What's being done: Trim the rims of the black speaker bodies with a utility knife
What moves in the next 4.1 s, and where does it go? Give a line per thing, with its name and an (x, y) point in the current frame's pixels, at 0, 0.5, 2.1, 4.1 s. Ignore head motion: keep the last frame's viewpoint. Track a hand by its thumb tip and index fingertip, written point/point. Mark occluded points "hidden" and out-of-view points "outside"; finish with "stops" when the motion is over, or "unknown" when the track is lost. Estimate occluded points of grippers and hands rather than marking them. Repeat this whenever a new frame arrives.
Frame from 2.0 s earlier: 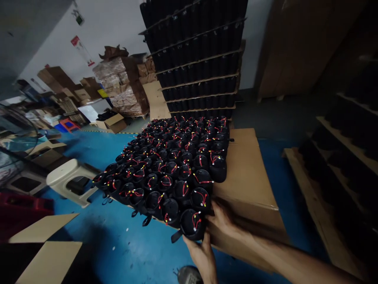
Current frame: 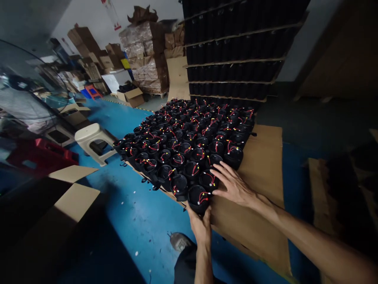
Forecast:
left hand: (208, 207)/(187, 197) (206, 205)/(187, 196) (205, 201)/(180, 196) unknown
right hand: (215, 190)/(212, 171) (215, 188)/(212, 174) (207, 186)/(207, 165) unknown

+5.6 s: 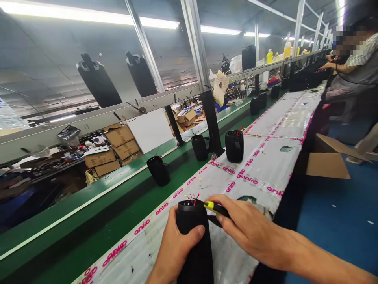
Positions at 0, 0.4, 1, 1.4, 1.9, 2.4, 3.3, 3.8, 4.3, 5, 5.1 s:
yellow and black utility knife: (217, 208) (219, 222) (222, 223) (226, 212) (222, 223) (223, 223) (221, 224) (222, 223) (235, 217) (223, 206) (223, 204)
black speaker body: (194, 243) (199, 243) (202, 244) (199, 243) (200, 244) (201, 243) (201, 245) (203, 246) (196, 246) (200, 252) (200, 248)
left hand: (202, 223)/(188, 204) (208, 233)/(191, 202) (209, 232)/(189, 203) (208, 232)/(191, 203) (208, 234)/(190, 200) (208, 231)/(188, 201) (211, 227)/(192, 203) (214, 227)/(191, 200) (209, 224)/(190, 200) (197, 232)/(207, 211) (200, 230)/(205, 208)
right hand: (220, 215)/(207, 203) (223, 225)/(217, 223) (229, 223)/(225, 224) (223, 221)/(222, 222) (225, 227)/(225, 228) (233, 225)/(226, 226) (239, 225)/(227, 224) (237, 224)/(229, 221) (231, 218)/(225, 208) (211, 217)/(213, 213) (215, 212)/(213, 207)

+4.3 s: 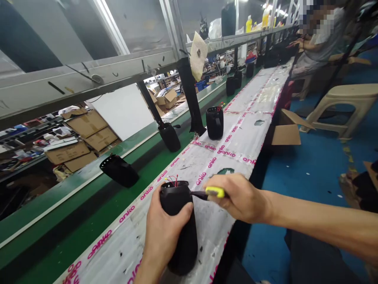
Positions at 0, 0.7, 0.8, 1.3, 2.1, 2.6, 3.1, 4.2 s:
yellow and black utility knife: (215, 192) (203, 184) (203, 182) (206, 196) (209, 200) (215, 181) (213, 189) (201, 200)
black speaker body: (180, 226) (183, 231) (183, 227) (183, 220) (185, 222) (185, 219) (184, 217) (181, 224)
left hand: (191, 203)/(172, 183) (179, 214)/(189, 191) (181, 212)/(187, 189) (190, 206)/(177, 183) (194, 209)/(180, 184) (189, 204)/(181, 183) (196, 207)/(180, 187) (186, 202)/(178, 185)
right hand: (211, 194)/(205, 186) (192, 197)/(195, 192) (196, 191)/(194, 186) (208, 198)/(207, 197) (223, 201)/(215, 203) (210, 189)/(209, 188) (207, 194)/(199, 187) (204, 199)/(203, 198)

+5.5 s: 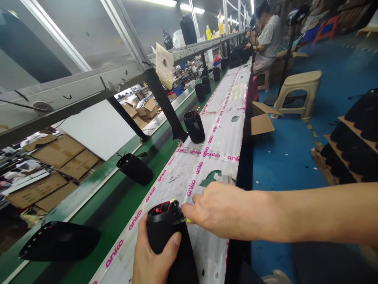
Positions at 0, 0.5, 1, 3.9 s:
black speaker body: (60, 241) (60, 241) (60, 241) outside
left hand: (176, 228)/(158, 211) (172, 226)/(158, 210) (170, 228)/(167, 207) (98, 260)/(58, 250)
right hand: (201, 216)/(194, 217) (189, 220)/(189, 215) (186, 225)/(189, 216) (172, 219)/(172, 205)

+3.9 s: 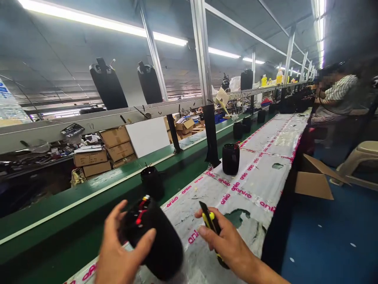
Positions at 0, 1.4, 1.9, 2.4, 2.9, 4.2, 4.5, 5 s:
yellow and black utility knife: (214, 229) (206, 244) (205, 247) (204, 237) (200, 234) (204, 255) (205, 254) (199, 251)
black speaker body: (154, 237) (184, 273) (184, 269) (186, 261) (178, 273) (178, 276) (181, 273) (178, 275)
left hand: (150, 221)/(125, 202) (195, 253)/(181, 228) (195, 253)/(181, 229) (188, 245)/(181, 224) (186, 254)/(175, 230) (190, 256)/(176, 228) (192, 254)/(180, 229) (190, 255)/(179, 231)
right hand: (200, 226)/(198, 216) (205, 251)/(206, 243) (208, 249)/(208, 246) (197, 237)/(200, 235) (190, 247)/(183, 229) (213, 255)/(207, 256) (204, 256)/(204, 254) (195, 257)/(200, 253)

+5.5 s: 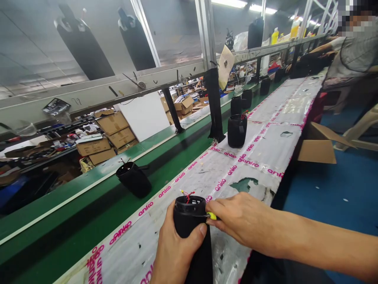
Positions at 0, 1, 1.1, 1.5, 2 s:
yellow and black utility knife: (214, 216) (217, 219) (217, 220) (219, 221) (222, 219)
right hand: (212, 220)/(215, 219) (216, 221)/(219, 221) (216, 222)/(218, 222) (228, 223)/(226, 228) (215, 219)/(215, 215)

